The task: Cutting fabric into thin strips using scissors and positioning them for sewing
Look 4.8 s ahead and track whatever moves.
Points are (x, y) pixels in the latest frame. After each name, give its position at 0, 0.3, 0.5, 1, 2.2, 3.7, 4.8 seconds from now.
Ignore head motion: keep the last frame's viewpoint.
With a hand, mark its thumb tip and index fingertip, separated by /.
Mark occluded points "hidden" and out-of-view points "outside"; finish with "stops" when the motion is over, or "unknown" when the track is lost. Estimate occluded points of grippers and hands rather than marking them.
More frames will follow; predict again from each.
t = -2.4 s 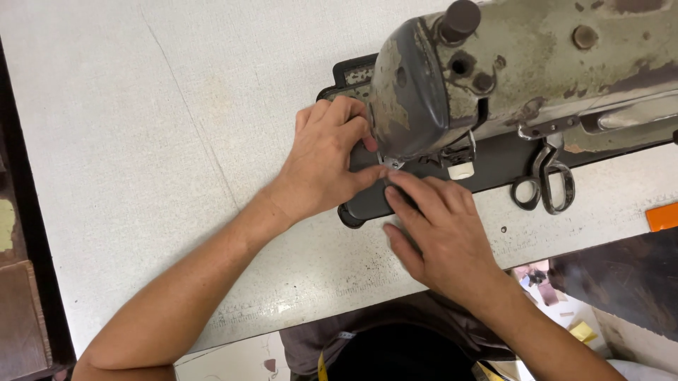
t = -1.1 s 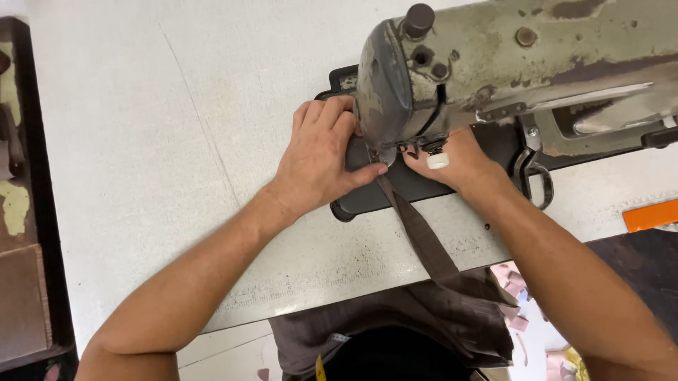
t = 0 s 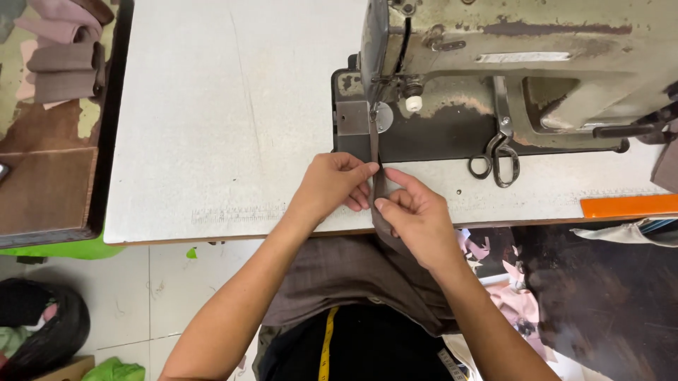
long brown fabric strip: (379, 190) (379, 189) (379, 188) (376, 164) (375, 162) (373, 161) (378, 181)
left hand: (374, 168)/(371, 176) (373, 173)/(372, 180) (370, 175)/(372, 179) (369, 180)/(373, 171) (372, 128)/(365, 133) (361, 133)/(366, 114) (377, 193)/(373, 190)
right hand: (380, 203)/(387, 172) (382, 206)/(389, 170) (382, 209)/(386, 172) (384, 206)/(376, 177) (389, 202)/(375, 184) (377, 162)/(371, 146) (364, 239)/(376, 212)

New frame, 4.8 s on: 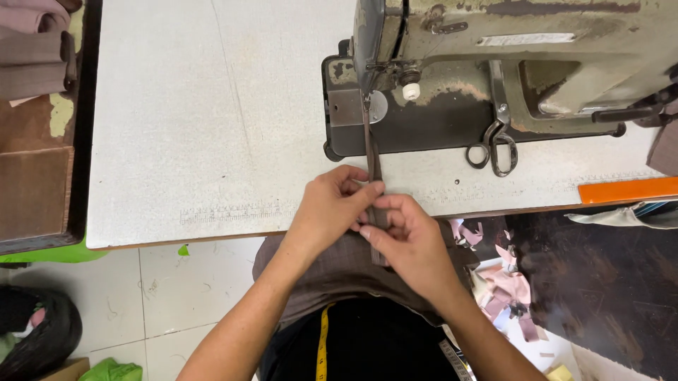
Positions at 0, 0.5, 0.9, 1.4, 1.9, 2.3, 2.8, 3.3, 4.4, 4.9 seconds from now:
long brown fabric strip: (375, 175) (374, 172) (375, 181) (370, 158) (370, 157) (369, 149) (368, 140) (367, 143) (373, 169) (374, 172)
left hand: (374, 187)/(369, 184) (366, 183)/(370, 192) (369, 173)/(368, 179) (366, 178)/(367, 172) (368, 178)/(371, 169) (366, 187)/(370, 177) (353, 124)/(362, 108) (352, 122)/(361, 106) (362, 172)/(367, 178) (380, 239)/(378, 228)
right hand: (362, 236)/(374, 206) (377, 181)/(383, 157) (378, 200)/(387, 165) (381, 203)/(375, 169) (381, 209)/(374, 189) (377, 203)/(375, 194) (375, 189)/(370, 174) (373, 164)/(371, 152) (373, 194)/(378, 192) (384, 182)/(392, 168)

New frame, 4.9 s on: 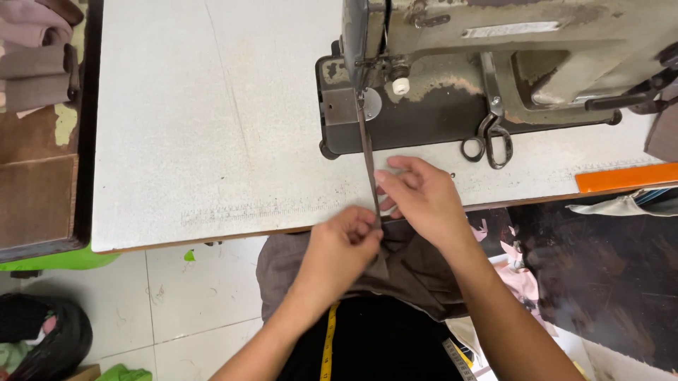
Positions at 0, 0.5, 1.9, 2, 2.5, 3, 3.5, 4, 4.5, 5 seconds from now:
long brown fabric strip: (370, 167) (370, 161) (365, 151) (366, 152) (364, 145) (362, 129) (361, 129) (370, 143) (369, 160) (366, 152)
left hand: (378, 234)/(376, 224) (359, 182)/(355, 191) (364, 176)/(366, 167) (365, 179)/(368, 170) (345, 129)/(353, 113) (347, 124)/(357, 107) (346, 124)/(356, 106) (347, 153)/(356, 148) (369, 178)/(369, 185) (359, 180)/(362, 171)
right hand: (379, 177)/(388, 164) (376, 181)/(371, 168) (378, 208)/(371, 189) (380, 207)/(372, 192) (373, 199)/(366, 181) (371, 179)/(367, 164) (367, 150)/(366, 137) (371, 161)/(374, 142) (379, 206)/(384, 168) (377, 207)/(369, 173)

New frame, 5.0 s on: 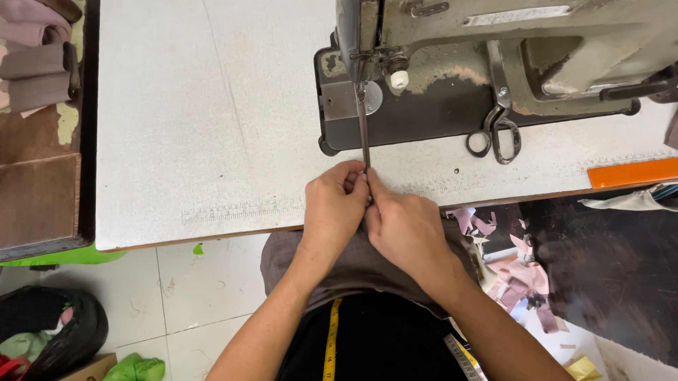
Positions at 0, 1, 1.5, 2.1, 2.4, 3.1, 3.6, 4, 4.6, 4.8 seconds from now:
long brown fabric strip: (366, 148) (363, 136) (360, 119) (361, 131) (369, 142) (367, 147) (362, 139) (360, 131) (358, 117) (356, 109)
left hand: (359, 177)/(362, 167) (343, 135)/(352, 122) (343, 121)/(354, 102) (343, 132)/(352, 114) (351, 160)/(362, 154) (365, 171)/(367, 174) (360, 173)/(364, 163) (346, 146)/(352, 133) (342, 121)/(353, 101) (343, 120)/(353, 101)
right hand: (377, 205)/(369, 169) (374, 198)/(366, 177) (366, 168)/(362, 147) (366, 145)/(368, 133) (371, 159)/(379, 135) (380, 202)/(378, 164) (377, 209)/(368, 175) (375, 198)/(365, 179) (370, 173)/(363, 152) (366, 159)/(361, 140)

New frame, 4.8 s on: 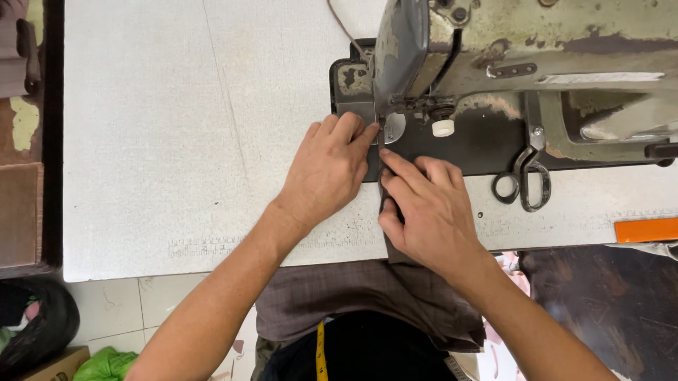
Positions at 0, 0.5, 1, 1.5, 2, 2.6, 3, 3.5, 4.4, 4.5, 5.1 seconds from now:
long brown fabric strip: (381, 141) (364, 92) (364, 106) (378, 178) (386, 180) (384, 174) (384, 169) (382, 152) (383, 159) (386, 158) (385, 168)
left hand: (364, 151)/(376, 129) (363, 167)/(365, 158) (380, 211)/(383, 217) (379, 216)/(385, 213) (384, 218)/(385, 210) (379, 220)/(385, 207) (376, 213)/(381, 200) (361, 148)/(375, 127) (361, 167)/(371, 151) (363, 182)/(373, 169) (385, 206)/(386, 209)
right hand: (389, 200)/(384, 177) (392, 173)/(395, 160) (398, 196)/(410, 165) (391, 233)/(396, 199) (393, 237)/(394, 203) (395, 249)/(385, 224) (395, 246)/(388, 228) (393, 225)/(385, 205) (394, 176)/(398, 176) (396, 177)/(402, 171) (397, 228)/(407, 188)

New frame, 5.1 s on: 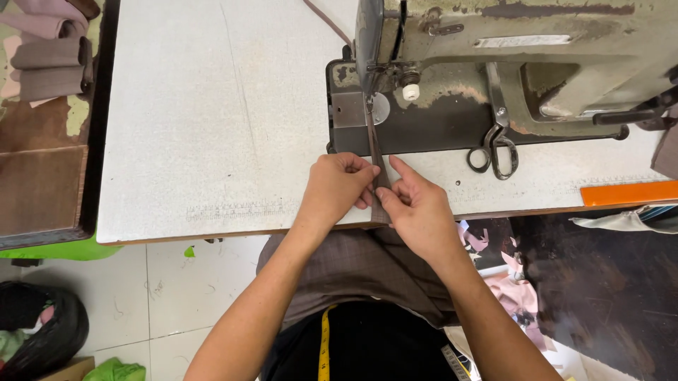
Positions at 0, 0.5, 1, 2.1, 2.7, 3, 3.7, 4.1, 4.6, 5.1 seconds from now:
long brown fabric strip: (373, 140) (371, 137) (372, 136) (367, 114) (369, 129) (370, 129) (369, 130) (370, 128) (370, 128) (367, 115)
left hand: (373, 170)/(375, 176) (370, 174)/(371, 166) (374, 178)/(376, 169) (357, 128)/(366, 111) (366, 148)/(370, 154) (373, 154)/(371, 161) (366, 162)/(368, 154) (370, 166)/(374, 159) (356, 127)/(362, 115) (360, 126)/(362, 117)
right hand: (386, 193)/(393, 160) (385, 192)/(375, 167) (385, 197)/(380, 188) (377, 155)/(372, 140) (377, 164)/(383, 144) (379, 175)/(386, 148) (376, 178)/(369, 160) (383, 192)/(383, 185) (381, 187)/(373, 170) (372, 163)/(370, 141)

